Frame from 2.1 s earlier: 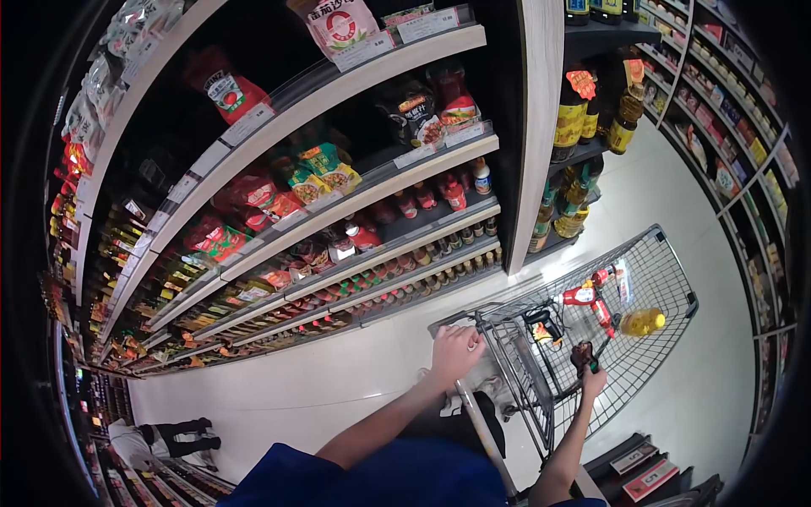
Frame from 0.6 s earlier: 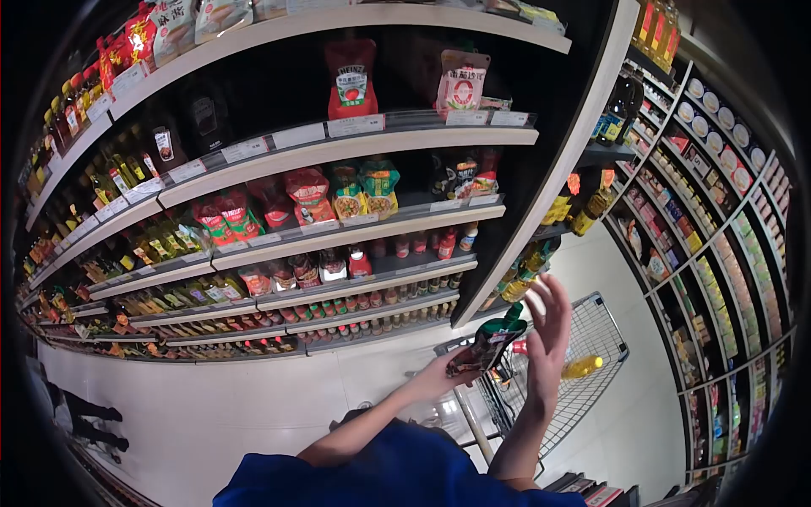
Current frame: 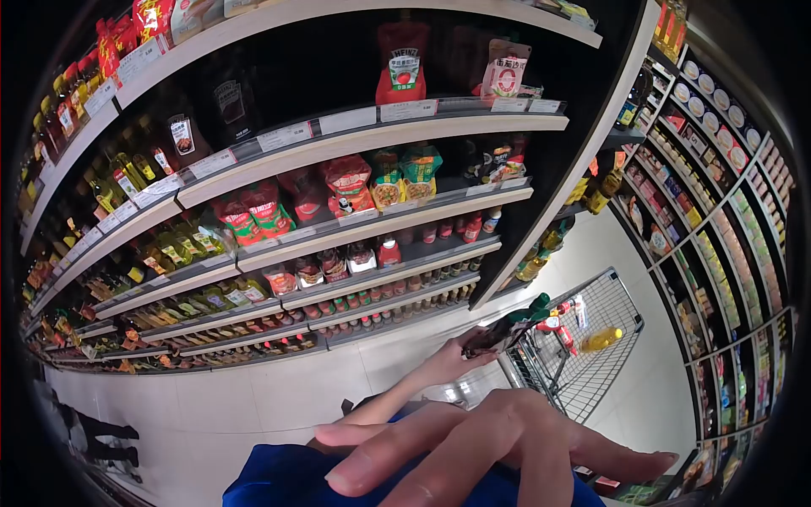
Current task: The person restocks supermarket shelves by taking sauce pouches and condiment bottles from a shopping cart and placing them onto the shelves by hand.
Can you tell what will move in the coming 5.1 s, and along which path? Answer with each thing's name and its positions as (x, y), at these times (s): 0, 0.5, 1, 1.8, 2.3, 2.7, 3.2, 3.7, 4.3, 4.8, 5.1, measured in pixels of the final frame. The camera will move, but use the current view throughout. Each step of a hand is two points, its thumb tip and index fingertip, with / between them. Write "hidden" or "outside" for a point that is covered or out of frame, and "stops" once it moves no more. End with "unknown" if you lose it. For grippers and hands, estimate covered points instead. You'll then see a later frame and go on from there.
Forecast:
dark brown sauce pouch with green top: (504, 330) (495, 330) (485, 354) (470, 426) (356, 421) (278, 387) (255, 374) (247, 375) (297, 383) (420, 368) (439, 356)
left hand: (494, 359)/(491, 336) (473, 371)/(470, 346) (479, 391)/(479, 371) (458, 463)/(465, 454) (351, 465)/(366, 464) (286, 431)/(296, 437) (263, 417)/(274, 425) (263, 432)/(276, 414) (305, 438)/(312, 431) (427, 416)/(430, 412) (437, 393)/(440, 396)
right hand: (603, 496)/outside (583, 492)/outside (498, 452)/(487, 446) (463, 457)/(460, 433) (342, 430)/(352, 412) (256, 395)/(267, 382) (236, 380)/(246, 369) (226, 382)/(236, 367) (277, 394)/(288, 379) (432, 358)/(415, 362) (437, 353)/(431, 348)

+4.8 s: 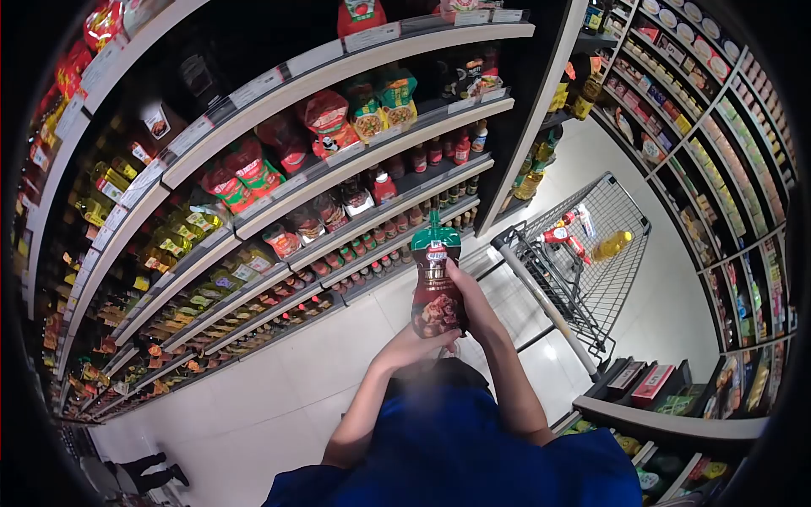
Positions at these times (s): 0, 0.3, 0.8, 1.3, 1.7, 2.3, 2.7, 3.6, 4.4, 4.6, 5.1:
dark brown sauce pouch with green top: (437, 280) (454, 266) (415, 239) (376, 205) (357, 197) hidden hidden hidden hidden hidden hidden
left hand: (456, 331)/(457, 328) (461, 305)/(464, 310) (393, 250)/(420, 272) (359, 232)/(368, 238) (348, 236)/(357, 243) (335, 246)/(344, 248) (360, 260)/(366, 264) (453, 350)/(468, 337) (539, 227)/(538, 222) (534, 224)/(524, 213) (529, 218)/(521, 221)
right hand: (448, 264)/(431, 275) (451, 261)/(444, 259) (410, 222)/(410, 233) (373, 200)/(380, 202) (356, 199)/(353, 192) (358, 199)/(358, 186) (362, 266)/(361, 257) (467, 335)/(466, 331) (574, 270)/(570, 266) (583, 260)/(581, 259) (561, 246)/(563, 234)

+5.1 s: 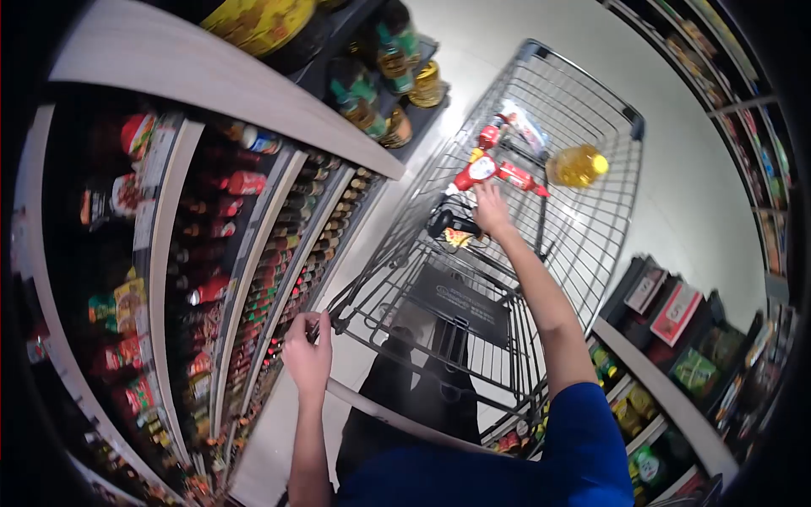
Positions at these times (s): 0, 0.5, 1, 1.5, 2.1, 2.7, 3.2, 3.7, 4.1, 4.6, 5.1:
red ketchup bottle with white cap: (475, 172) (471, 177) (491, 200) (472, 228) (185, 391) (177, 383) (195, 375) (193, 338) hidden hidden hidden
metal wire shopping cart: (507, 228) (484, 223) (486, 244) (490, 259) (465, 263) stops
left hand: (326, 314)/(320, 320) (324, 315)/(309, 320) (322, 319)/(311, 326) (318, 334)/(308, 328) (194, 421)/(227, 412) (182, 408)/(196, 386) (197, 400)/(212, 380) (199, 368)/(201, 340) (209, 371)/(215, 359) (208, 375)/(213, 366) (226, 373)/(233, 366)
right hand: (479, 210)/(477, 187) (478, 180)/(469, 164) (481, 205)/(494, 195) (495, 214)/(479, 202) (160, 378)/(173, 370) (157, 377)/(167, 363) (175, 364)/(187, 353) (185, 336)/(191, 324) (200, 282)/(197, 271) (199, 282)/(195, 271) (274, 334)/(265, 316)

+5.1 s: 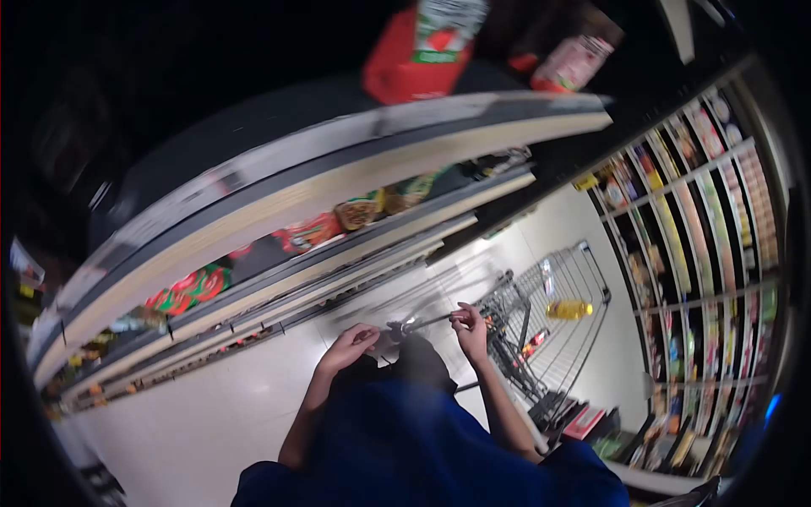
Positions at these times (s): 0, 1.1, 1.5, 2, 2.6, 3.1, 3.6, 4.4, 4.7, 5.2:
blue and white mayonnaise pack: (549, 276) (549, 276) (549, 276) (549, 276) (546, 279) (543, 280) (540, 302) (538, 337) (510, 339) (506, 345)
metal wire shopping cart: (542, 330) (542, 330) (542, 330) (545, 333) (538, 320) (534, 314) (538, 321) (543, 326) stops
left hand: (376, 336)/(378, 333) (425, 341)/(424, 338) (455, 352)/(453, 344) (486, 343)/(480, 324) (474, 342)/(470, 331) (472, 342)/(471, 329) (489, 331)/(482, 321) (511, 319)/(505, 314) (492, 330)/(483, 319) (485, 332)/(478, 316)
right hand: (454, 320)/(458, 304) (484, 336)/(502, 324) (472, 339)/(487, 326) (523, 337)/(525, 335) (535, 294)/(549, 288) (533, 300)/(537, 295) (542, 309)/(540, 312) (569, 333)/(564, 334) (534, 336)/(526, 323) (529, 343)/(519, 336)

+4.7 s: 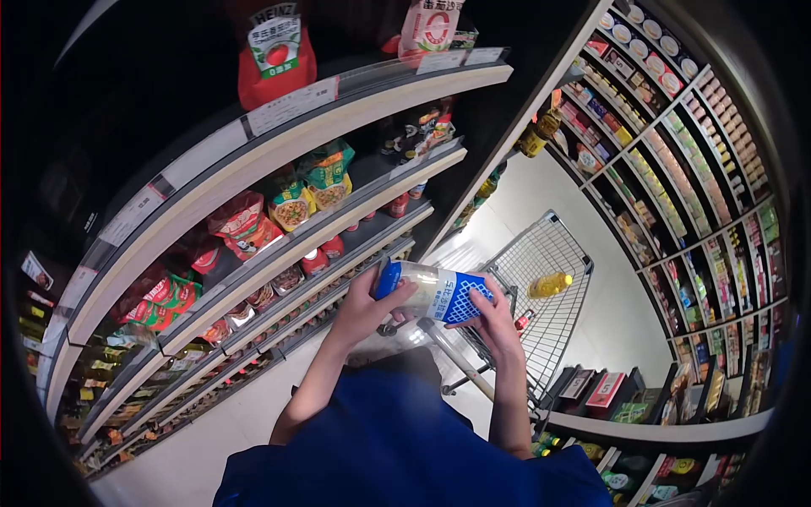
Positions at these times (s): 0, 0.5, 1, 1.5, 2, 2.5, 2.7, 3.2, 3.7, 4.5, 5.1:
blue and white mayonnaise pack: (432, 293) (432, 301) (415, 324) (423, 251) (485, 225) (521, 243) (527, 249) (486, 204) (554, 92) hidden hidden
left hand: (413, 288)/(407, 280) (410, 292)/(405, 280) (406, 304)/(404, 291) (338, 307)/(343, 297) (350, 275)/(384, 273) (460, 283)/(459, 276) (468, 283)/(470, 280) (453, 253)/(437, 231) (468, 277)/(456, 245) (444, 297)/(437, 278) (444, 293)/(436, 276)
right hand: (471, 290)/(463, 281) (469, 300)/(461, 296) (434, 345)/(429, 331) (448, 257)/(439, 268) (494, 232)/(484, 231) (525, 228)/(510, 232) (520, 232)/(508, 234) (472, 243)/(460, 219) (553, 89)/(552, 80) (462, 16)/(467, 21) (418, 5)/outside

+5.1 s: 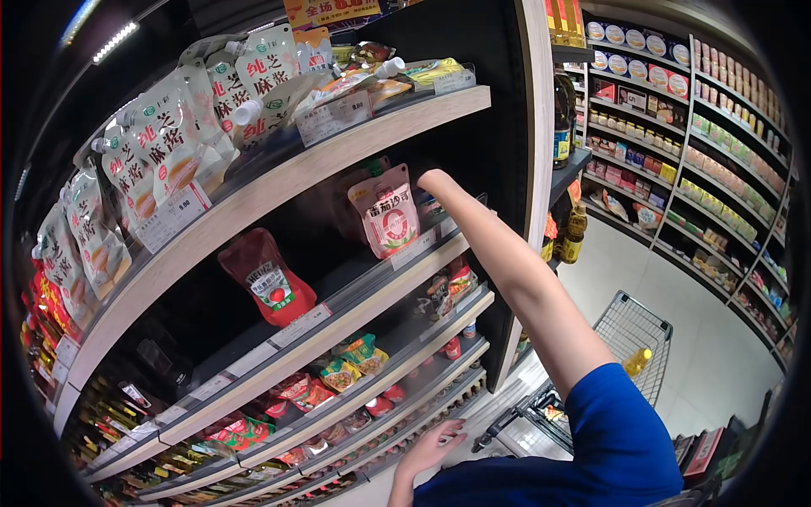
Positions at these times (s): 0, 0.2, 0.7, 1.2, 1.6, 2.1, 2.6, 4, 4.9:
metal wire shopping cart: (623, 359) (623, 359) (623, 359) (623, 359) (623, 359) (623, 359) (623, 359) (648, 352) (602, 355)
left hand: (465, 437)/(463, 421) (466, 438)/(464, 422) (473, 438)/(472, 423) (473, 436)/(472, 422) (466, 433)/(466, 418) (450, 434)/(451, 418) (429, 452)/(433, 437) (560, 433)/(557, 430) (542, 436)/(544, 433)
right hand: (396, 178)/(398, 169) (396, 179)/(397, 169) (395, 175)/(399, 167) (390, 175)/(393, 163) (402, 180)/(400, 171) (432, 181)/(433, 174) (517, 311)/(517, 314) (605, 420)/(612, 415) (593, 419)/(598, 411)

